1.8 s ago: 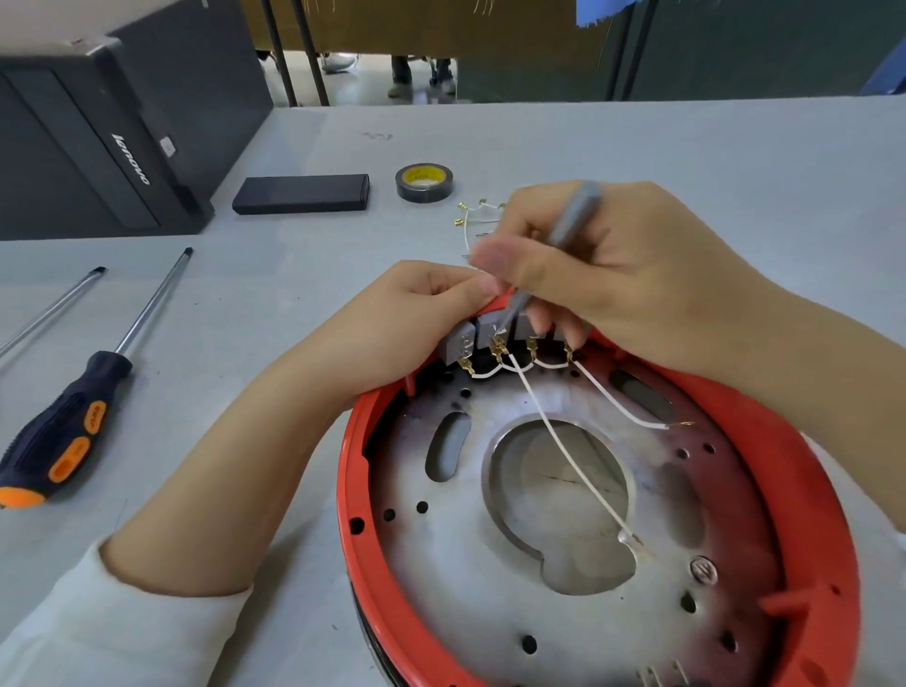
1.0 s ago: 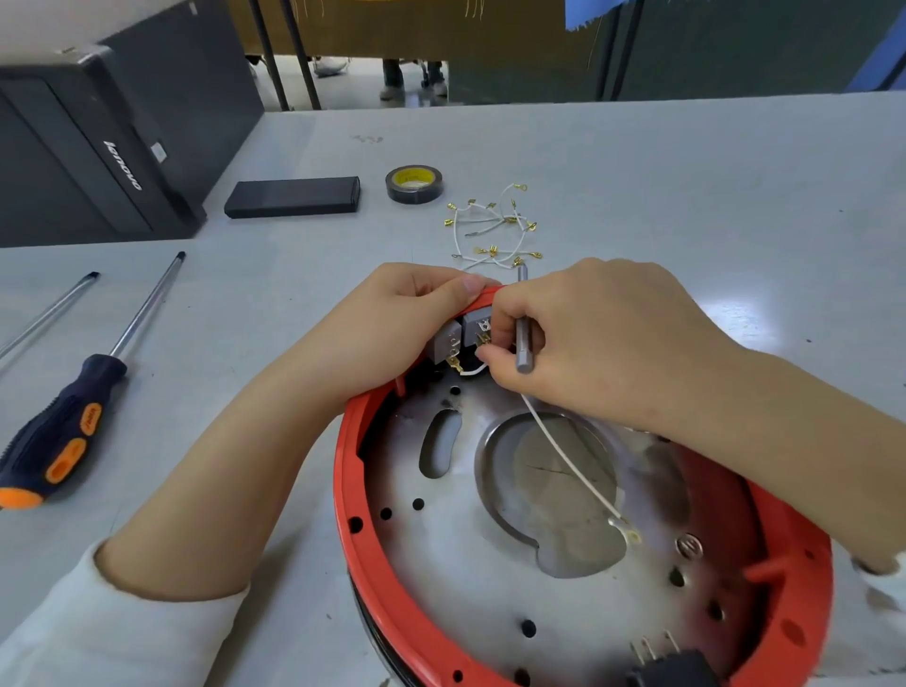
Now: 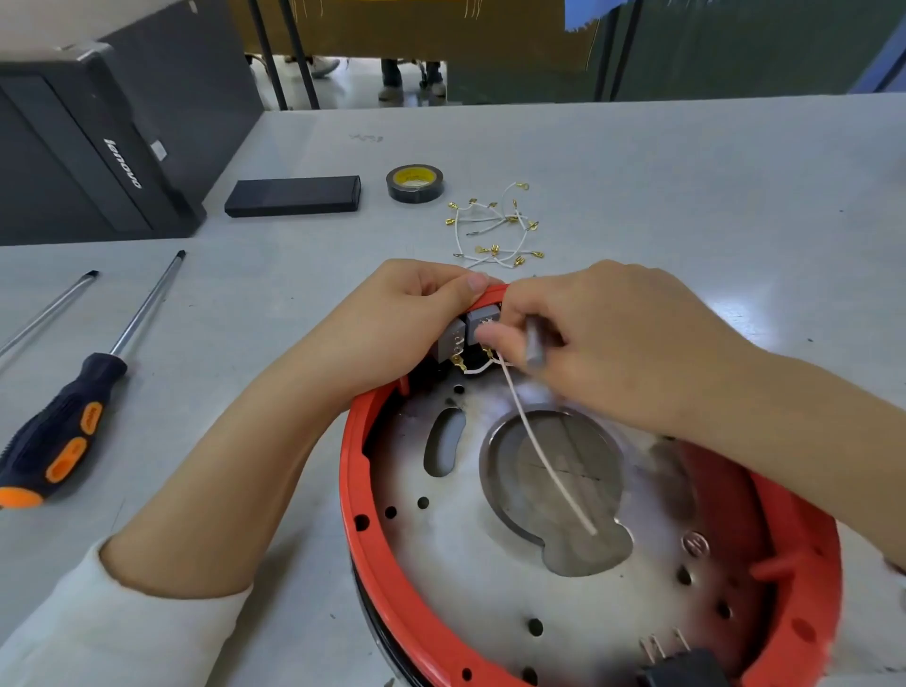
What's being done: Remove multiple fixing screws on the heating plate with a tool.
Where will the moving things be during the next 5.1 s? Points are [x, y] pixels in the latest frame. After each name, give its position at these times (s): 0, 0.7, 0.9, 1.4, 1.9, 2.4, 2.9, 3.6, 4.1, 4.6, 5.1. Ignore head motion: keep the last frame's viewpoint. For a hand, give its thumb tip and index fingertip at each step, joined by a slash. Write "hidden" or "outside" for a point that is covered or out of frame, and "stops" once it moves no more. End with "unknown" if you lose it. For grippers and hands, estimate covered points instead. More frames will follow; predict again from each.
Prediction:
round heating plate with red rim: [580, 503] [559, 500] [558, 500] [558, 492] stops
slim silver precision screwdriver: [534, 337] [585, 279] [572, 300] [586, 284] [597, 277] [584, 294] [575, 308] [569, 312] [567, 308] [562, 304] [544, 286]
single white wire with brass terminals: [537, 445] [517, 445] [515, 445] [519, 452] [521, 450] stops
right hand: [475, 321]/[518, 336] [530, 295]/[531, 285] [537, 320]/[532, 311] [543, 306]/[557, 303] [563, 290]/[561, 297] [539, 323]/[546, 299] [534, 321]/[535, 313] [530, 323]/[516, 320] [531, 321]/[523, 319] [517, 318]/[513, 315] [513, 308]/[513, 305]

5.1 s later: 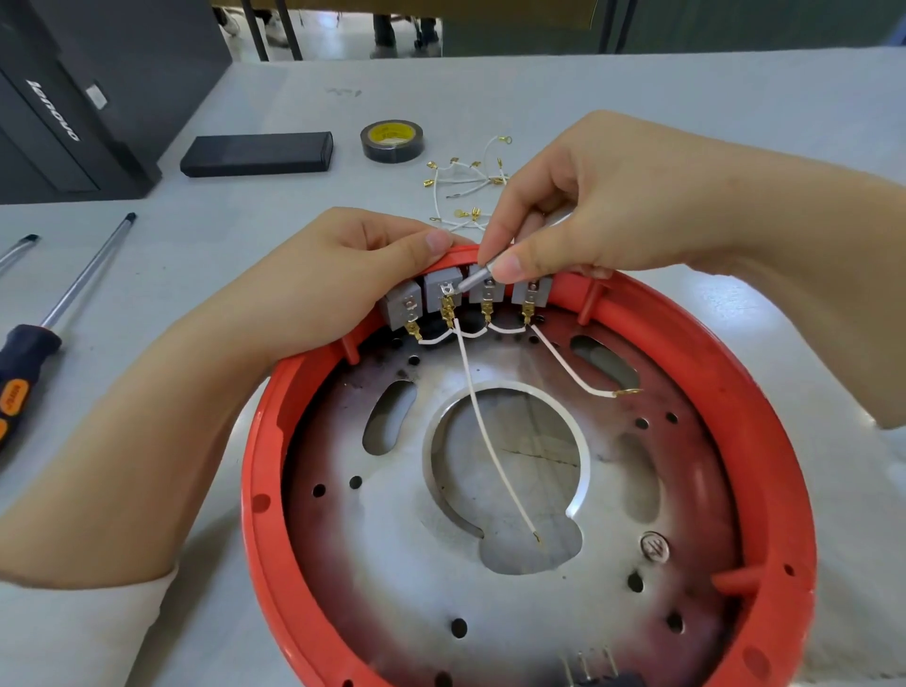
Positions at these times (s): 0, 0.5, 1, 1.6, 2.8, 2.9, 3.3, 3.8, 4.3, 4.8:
slim silver precision screwdriver: [518, 248] [537, 254] [506, 205] [542, 222] [525, 214] [520, 216] [501, 213] [512, 216] [497, 192] [505, 194]
single white wire with brass terminals: [483, 429] [485, 426] [485, 428] [489, 434] [492, 429] [492, 430] [492, 428] [491, 428] [476, 437] [494, 454]
left hand: [449, 233]/[484, 255] [449, 236]/[482, 267] [460, 227]/[484, 272] [450, 234]/[485, 259] [451, 234]/[483, 264] [452, 233]/[483, 268] [451, 230]/[465, 285] [453, 232]/[478, 267] [460, 228]/[499, 248] [458, 229]/[489, 265]
right hand: [484, 274]/[482, 271] [489, 287]/[485, 277] [478, 234]/[460, 235] [473, 204]/[544, 234] [483, 216]/[537, 222] [479, 216]/[530, 224] [413, 185]/[472, 225] [446, 209]/[502, 239] [465, 225]/[506, 210] [461, 219]/[496, 225]

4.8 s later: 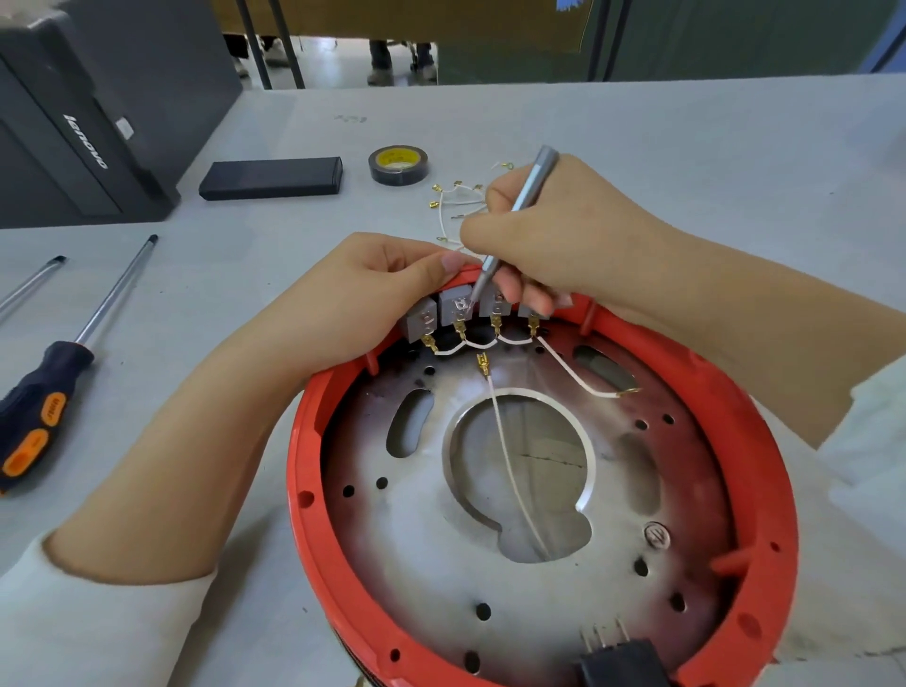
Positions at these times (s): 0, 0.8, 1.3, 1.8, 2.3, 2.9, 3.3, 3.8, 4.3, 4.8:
round heating plate with red rim: [541, 482] [540, 479] [542, 481] [531, 467] [531, 465] [534, 464] [545, 470] [546, 471] [554, 468] [554, 470]
slim silver precision screwdriver: [512, 220] [512, 389] [556, 208] [584, 153] [557, 173] [515, 212] [520, 239] [523, 244] [512, 257] [514, 279]
single white wire with brass terminals: [505, 456] [513, 463] [506, 377] [482, 178] [446, 229] stops
left hand: [470, 250]/[498, 283] [466, 254]/[487, 279] [462, 251]/[495, 280] [443, 248]/[479, 270] [445, 246]/[479, 266] [449, 238]/[464, 271] [439, 261]/[474, 265] [438, 264]/[474, 263] [447, 264]/[487, 262] [448, 261]/[484, 264]
right hand: [471, 241]/[505, 247] [464, 372]/[512, 388] [466, 245]/[482, 269] [537, 141]/[549, 144] [517, 180]/[517, 189] [471, 164]/[505, 210] [461, 239]/[507, 247] [468, 279]/[508, 260] [442, 259]/[500, 268] [450, 276]/[496, 288]

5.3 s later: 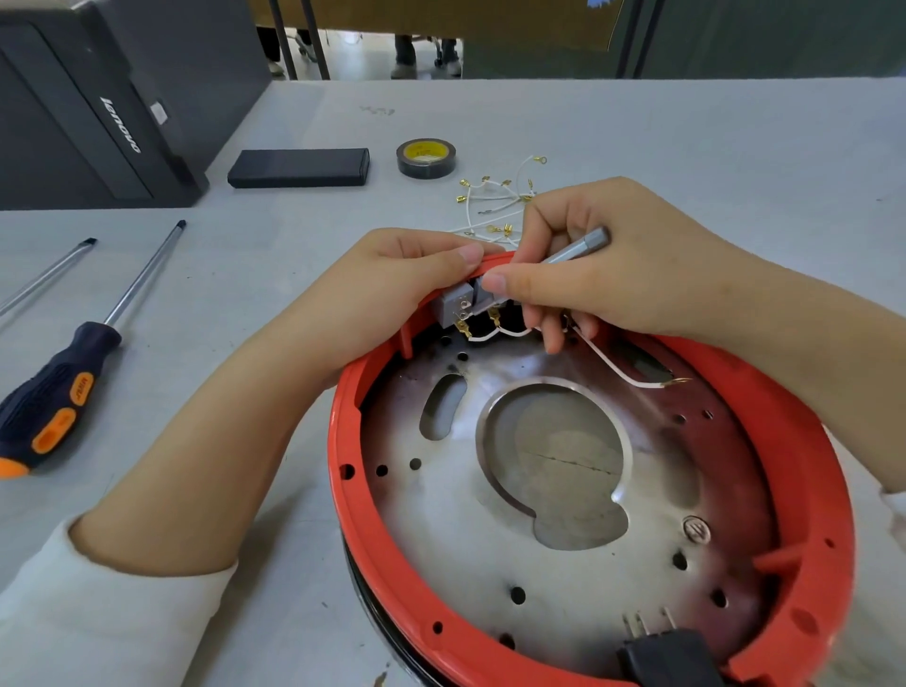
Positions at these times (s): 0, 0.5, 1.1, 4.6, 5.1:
slim silver precision screwdriver: [538, 272] [523, 232] [536, 254] [442, 258] [435, 249]
right hand: [476, 273]/[521, 281] [460, 265]/[503, 256] [465, 255]/[510, 273] [386, 225]/[427, 262] [385, 241]/[427, 259]

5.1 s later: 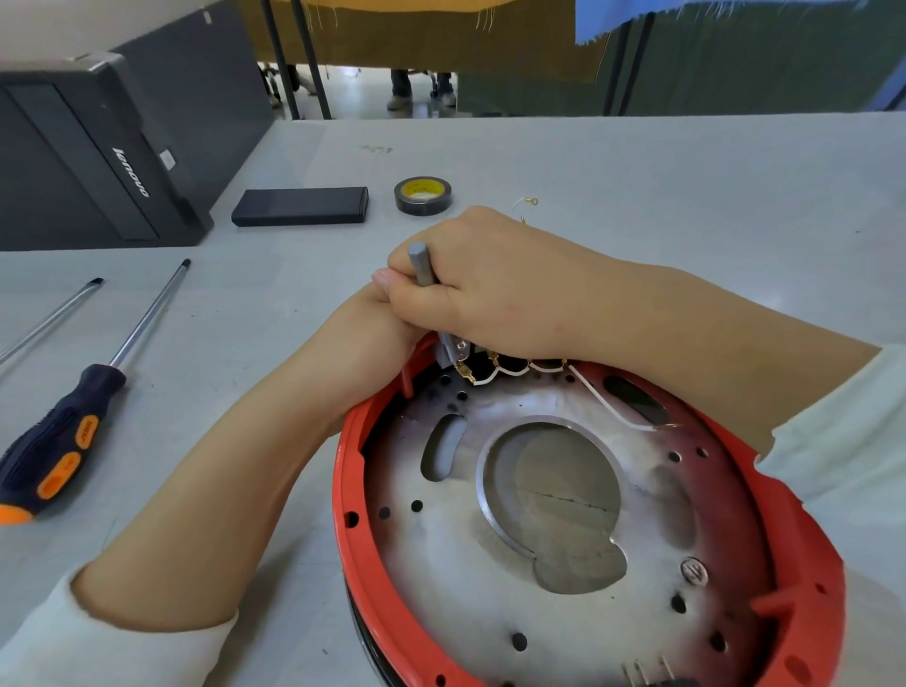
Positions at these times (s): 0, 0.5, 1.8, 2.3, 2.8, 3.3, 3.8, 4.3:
slim silver precision screwdriver: [432, 290] [476, 300] [528, 305] [517, 292] [513, 288] [576, 301] [600, 285] [588, 276]
right hand: [384, 286]/[424, 298] [409, 266]/[454, 299] [479, 278]/[523, 314] [477, 266]/[520, 314] [470, 255]/[509, 303] [507, 283]/[557, 313] [543, 271]/[588, 291] [526, 251]/[575, 287]

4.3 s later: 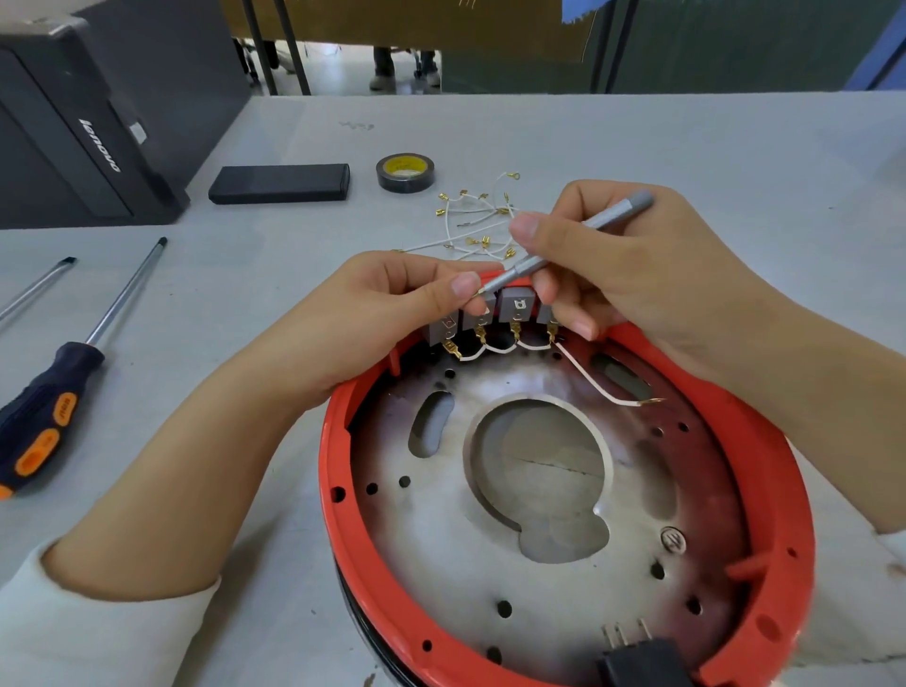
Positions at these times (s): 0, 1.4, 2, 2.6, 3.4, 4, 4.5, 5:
slim silver precision screwdriver: [566, 242] [554, 289] [530, 255] [546, 268] [523, 255] [620, 272] [582, 287] [576, 295]
left hand: [476, 285]/[492, 310] [471, 286]/[502, 274] [472, 281]/[505, 271] [468, 281]/[505, 273] [469, 283]/[504, 275] [485, 275]/[498, 284] [497, 282]/[539, 281] [498, 278]/[533, 279]
right hand: [506, 218]/[554, 253] [497, 284]/[542, 295] [497, 273]/[528, 267] [497, 282]/[526, 281] [493, 274]/[520, 294] [554, 264]/[602, 279] [530, 285]/[571, 295] [518, 279]/[565, 296]

